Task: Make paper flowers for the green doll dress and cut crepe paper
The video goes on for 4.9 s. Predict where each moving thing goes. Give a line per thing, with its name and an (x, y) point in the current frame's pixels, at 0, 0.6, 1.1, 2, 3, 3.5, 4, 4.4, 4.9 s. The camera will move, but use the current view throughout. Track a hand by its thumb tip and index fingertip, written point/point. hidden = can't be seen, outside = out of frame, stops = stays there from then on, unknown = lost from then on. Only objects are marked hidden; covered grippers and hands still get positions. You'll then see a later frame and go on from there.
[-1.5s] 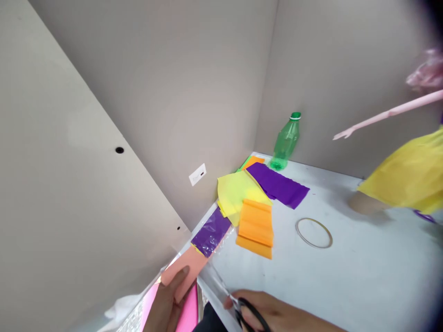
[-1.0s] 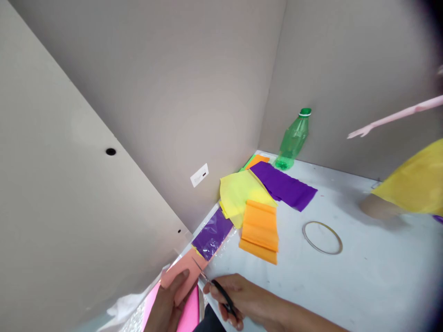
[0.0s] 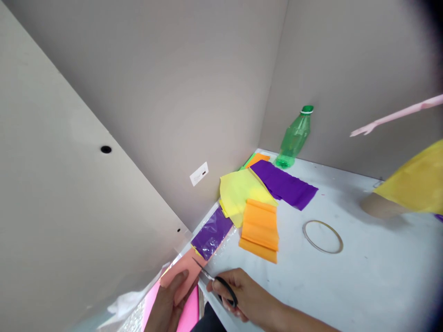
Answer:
small black-handled scissors: (213, 279) (209, 275) (207, 273) (200, 269) (201, 288) (417, 316) outside stops
peach crepe paper piece: (181, 277) (181, 276) (181, 277) (180, 279) (179, 290) (268, 315) outside outside outside
right hand: (210, 283)/(215, 299) (204, 271)/(203, 291) (204, 274)/(207, 294) (194, 275)/(210, 291) (199, 298)/(211, 302) outside/(411, 312) outside outside outside

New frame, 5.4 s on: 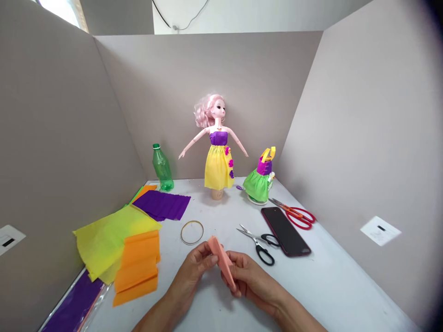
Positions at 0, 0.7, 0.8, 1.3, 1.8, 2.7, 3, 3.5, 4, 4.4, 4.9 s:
peach crepe paper piece: (222, 262) (221, 258) (221, 260) (221, 261) (229, 263) (235, 264) (242, 260) (244, 258) (241, 263) (245, 287) (262, 317)
left hand: (220, 255)/(222, 251) (216, 251)/(212, 256) (218, 255)/(209, 255) (221, 262)/(208, 256) (224, 261)/(227, 246) (212, 255)/(214, 239) (216, 270)/(218, 244) (200, 272)/(210, 260) (202, 274)/(212, 251) (195, 294)/(196, 294) (222, 312)/(246, 322)
right hand: (221, 270)/(221, 269) (227, 249)/(229, 258) (227, 249)/(232, 254) (226, 252)/(230, 262) (235, 249)/(235, 255) (253, 236)/(253, 244) (264, 230)/(265, 235) (278, 224)/(279, 229) (272, 228)/(273, 233) (281, 251)/(286, 262) (300, 283)/(310, 303)

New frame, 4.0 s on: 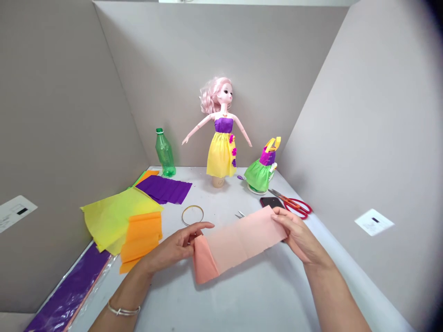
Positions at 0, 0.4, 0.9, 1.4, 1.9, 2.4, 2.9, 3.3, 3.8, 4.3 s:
peach crepe paper piece: (239, 243) (241, 263) (254, 288) (257, 286) (258, 286) (238, 287) (232, 286) (234, 283) (224, 283) (224, 288)
left hand: (202, 250)/(213, 232) (195, 267)/(196, 266) (219, 282)/(240, 291) (207, 276)/(215, 286) (211, 280)/(222, 294) (170, 283)/(173, 297) (190, 281)/(196, 266) (225, 300)/(238, 287) (265, 310)/(274, 294) (247, 260)/(253, 246)
right hand: (270, 214)/(271, 219) (277, 234)/(281, 245) (292, 263)/(299, 280) (296, 268)/(302, 281) (296, 267)/(300, 281) (294, 268)/(298, 281) (301, 255)/(306, 258) (291, 276)/(298, 289) (280, 274)/(279, 280) (260, 278)/(256, 282)

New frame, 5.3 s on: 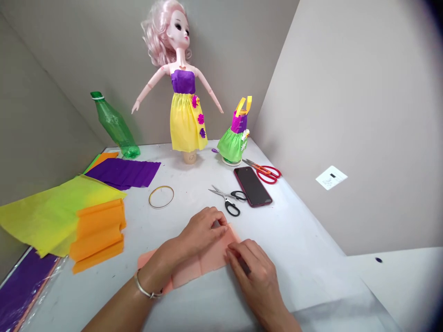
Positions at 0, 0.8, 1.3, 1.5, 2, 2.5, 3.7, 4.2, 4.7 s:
left hand: (223, 227)/(225, 230) (216, 228)/(210, 236) (215, 226)/(211, 236) (216, 227)/(213, 233) (220, 228)/(219, 235) (219, 225)/(218, 228) (221, 241)/(227, 247) (219, 247)/(237, 234) (214, 246)/(235, 233)
right hand: (234, 251)/(230, 254) (252, 251)/(246, 252) (242, 251)/(235, 246) (243, 250)/(236, 246) (241, 250)/(234, 246) (232, 247)/(226, 246) (235, 248)/(226, 246) (247, 263)/(237, 252) (240, 278)/(239, 249)

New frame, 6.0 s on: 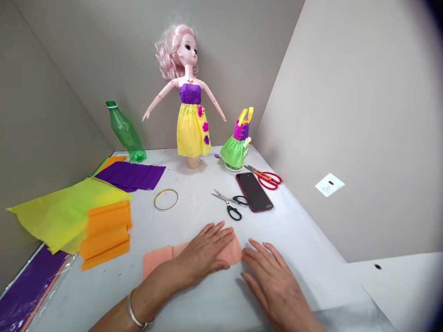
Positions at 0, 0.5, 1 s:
right hand: (245, 269)/(239, 250) (236, 269)/(232, 248) (245, 271)/(239, 253)

